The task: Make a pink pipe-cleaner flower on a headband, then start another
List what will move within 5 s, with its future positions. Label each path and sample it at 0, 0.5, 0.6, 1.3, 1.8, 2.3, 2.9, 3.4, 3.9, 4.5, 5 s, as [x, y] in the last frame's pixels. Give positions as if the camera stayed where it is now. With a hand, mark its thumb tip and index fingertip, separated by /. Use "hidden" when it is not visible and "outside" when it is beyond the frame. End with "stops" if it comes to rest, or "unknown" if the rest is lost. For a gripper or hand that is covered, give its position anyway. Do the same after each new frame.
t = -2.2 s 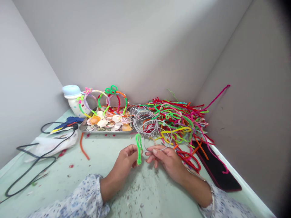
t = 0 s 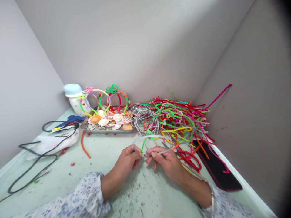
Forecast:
green pipe cleaner: [145, 138] [146, 136] [146, 136] [145, 139] [148, 128] [148, 131] [150, 126] [149, 128] [150, 128] [152, 132] [155, 135]
plain grey-white headband: [154, 137] [154, 131] [154, 132] [153, 136] [155, 129] [155, 136] [155, 122] [154, 119] [154, 121] [155, 125] [155, 128]
left hand: [142, 155]/[141, 155] [142, 154]/[142, 156] [142, 153]/[142, 156] [141, 155]/[140, 159] [142, 151]/[142, 156] [143, 152]/[141, 158] [143, 149]/[141, 150] [144, 150]/[145, 151] stops

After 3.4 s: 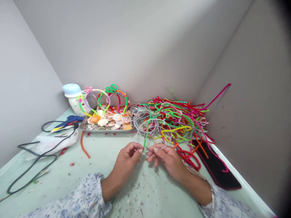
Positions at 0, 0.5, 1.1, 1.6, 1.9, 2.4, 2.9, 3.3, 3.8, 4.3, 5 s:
green pipe cleaner: [148, 127] [149, 128] [151, 131] [155, 134] [155, 134] [156, 135] [155, 138] [149, 153] [150, 157] [153, 157] [152, 148]
plain grey-white headband: [154, 119] [154, 121] [154, 125] [154, 127] [154, 126] [154, 126] [152, 125] [149, 119] [147, 120] [142, 120] [133, 114]
left hand: [143, 150]/[144, 150] [144, 150]/[145, 150] [144, 151]/[146, 152] [144, 150]/[145, 151] [144, 151]/[145, 153] [144, 152]/[145, 154] [144, 152]/[145, 154] [144, 151]/[145, 155] [144, 151]/[144, 154] [144, 148]/[142, 153] [138, 141]/[135, 148]
right hand: [154, 148]/[149, 150] [154, 148]/[149, 150] [154, 148]/[150, 150] [154, 148]/[150, 150] [154, 148]/[150, 150] [155, 147]/[151, 145] [155, 146]/[152, 143] [156, 144]/[155, 141] [155, 144]/[155, 143] [159, 141]/[156, 140] [162, 138]/[157, 139]

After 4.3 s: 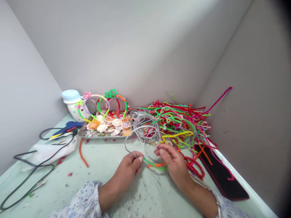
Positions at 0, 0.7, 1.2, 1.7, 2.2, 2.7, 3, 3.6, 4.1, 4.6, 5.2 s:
green pipe cleaner: [155, 166] [153, 157] [147, 162] [162, 168] [168, 184] [168, 185] [167, 185] [167, 185] [163, 193] [168, 182] [165, 182]
plain grey-white headband: [143, 127] [134, 120] [135, 119] [135, 120] [146, 124] [148, 131] [149, 132] [149, 130] [150, 132] [150, 122] [151, 126]
left hand: [145, 156]/[143, 161] [138, 149]/[136, 156] [140, 149]/[139, 153] [143, 152]/[142, 157] [148, 158]/[146, 164] [150, 160]/[147, 167] [149, 160]/[146, 167] [147, 161]/[147, 166] [148, 162]/[147, 167] [148, 162]/[146, 162] [148, 159]/[144, 161]
right hand: [161, 149]/[157, 147] [164, 145]/[158, 146] [154, 162]/[149, 167] [153, 158]/[149, 160] [155, 153]/[153, 156] [154, 153]/[152, 156] [154, 153]/[152, 157] [154, 154]/[152, 158] [154, 154]/[152, 159] [155, 152]/[153, 156] [153, 155]/[152, 159]

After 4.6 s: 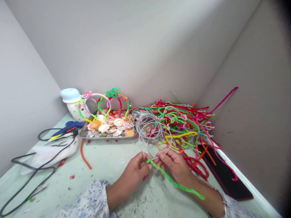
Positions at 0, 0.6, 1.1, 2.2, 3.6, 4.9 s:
green pipe cleaner: [175, 185] [172, 185] [171, 169] [161, 149] [160, 143] [159, 142]
plain grey-white headband: [155, 123] [156, 127] [157, 136] [160, 166] [159, 152] [159, 156]
left hand: [154, 164]/[151, 164] [154, 161]/[150, 163] [154, 161]/[149, 163] [153, 161]/[146, 163] [151, 160]/[149, 164] [149, 162]/[147, 165]
right hand: [161, 154]/[158, 158] [159, 157]/[158, 161] [158, 157]/[156, 159] [158, 159]/[153, 161] stops

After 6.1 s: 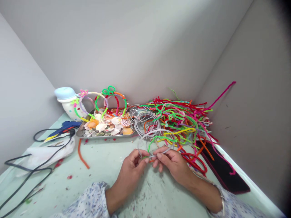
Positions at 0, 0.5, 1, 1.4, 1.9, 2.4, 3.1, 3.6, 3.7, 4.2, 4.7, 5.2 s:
green pipe cleaner: [158, 137] [159, 140] [158, 134] [158, 140] [158, 153] [159, 152] [156, 168] [156, 167] [158, 172] [158, 172] [158, 176] [157, 177]
plain grey-white headband: [157, 130] [156, 134] [157, 143] [158, 142] [157, 151] [155, 147] [154, 164] [151, 146] [151, 143] [155, 154] [153, 139] [153, 145]
left hand: [149, 158]/[149, 157] [150, 158]/[149, 157] [150, 159]/[149, 157] [150, 159]/[150, 157] [150, 159]/[151, 160] [150, 159]/[148, 159] [150, 159]/[148, 164] [150, 159]/[148, 163] [150, 159]/[148, 164] [151, 159]/[149, 165] [147, 156]/[147, 165] [147, 155]/[146, 164]

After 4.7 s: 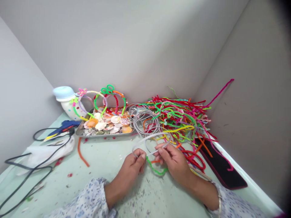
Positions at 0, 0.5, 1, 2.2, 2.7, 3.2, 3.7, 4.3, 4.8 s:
green pipe cleaner: [157, 173] [156, 174] [156, 174] [156, 177] [157, 180] [159, 178] [158, 177] [162, 170] [161, 153]
plain grey-white headband: [152, 136] [152, 142] [153, 147] [155, 138] [158, 147] [156, 137] [155, 129] [157, 137] [156, 145]
left hand: [146, 153]/[145, 162] [146, 152]/[145, 161] [145, 152]/[145, 163] [144, 151]/[143, 161] [146, 158]/[146, 157] [147, 157]/[145, 154] [147, 157]/[144, 153] [148, 156]/[144, 156] [148, 156]/[144, 157]

